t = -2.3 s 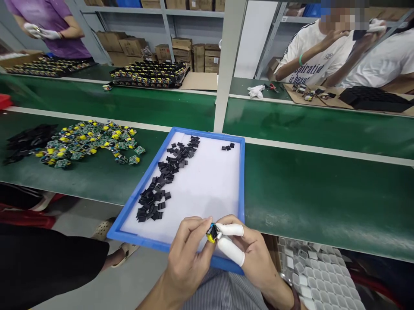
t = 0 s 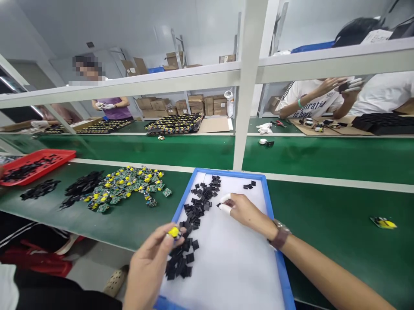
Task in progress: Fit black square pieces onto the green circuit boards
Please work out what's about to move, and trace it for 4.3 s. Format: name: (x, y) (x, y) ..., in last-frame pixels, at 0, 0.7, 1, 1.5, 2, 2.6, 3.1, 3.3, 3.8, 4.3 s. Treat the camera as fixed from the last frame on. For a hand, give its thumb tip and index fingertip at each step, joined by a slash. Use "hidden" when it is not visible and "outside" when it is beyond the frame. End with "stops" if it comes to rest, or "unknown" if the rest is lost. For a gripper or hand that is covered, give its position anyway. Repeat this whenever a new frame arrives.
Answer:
green circuit board with yellow part: (175, 233) (255, 269) (262, 272) (263, 280) (260, 282) (266, 282) (269, 280) (272, 282) stops
black square piece: (219, 205) (258, 271) (263, 266) (261, 274) (262, 283) (259, 280) (262, 281) stops
left hand: (170, 234)/(173, 225) (254, 280)/(245, 255) (254, 285)/(242, 251) (249, 288)/(247, 268) (252, 292)/(246, 266) (250, 300)/(245, 280) (255, 299)/(251, 281) (257, 299)/(254, 282) (262, 303)/(258, 283) (260, 301)/(260, 279)
right hand: (224, 205)/(219, 207) (263, 271)/(258, 271) (268, 266)/(262, 263) (267, 276)/(262, 273) (267, 287)/(259, 277) (266, 287)/(262, 289) (270, 291)/(263, 288) (269, 290)/(267, 295) (266, 291)/(261, 291) (266, 287)/(264, 290)

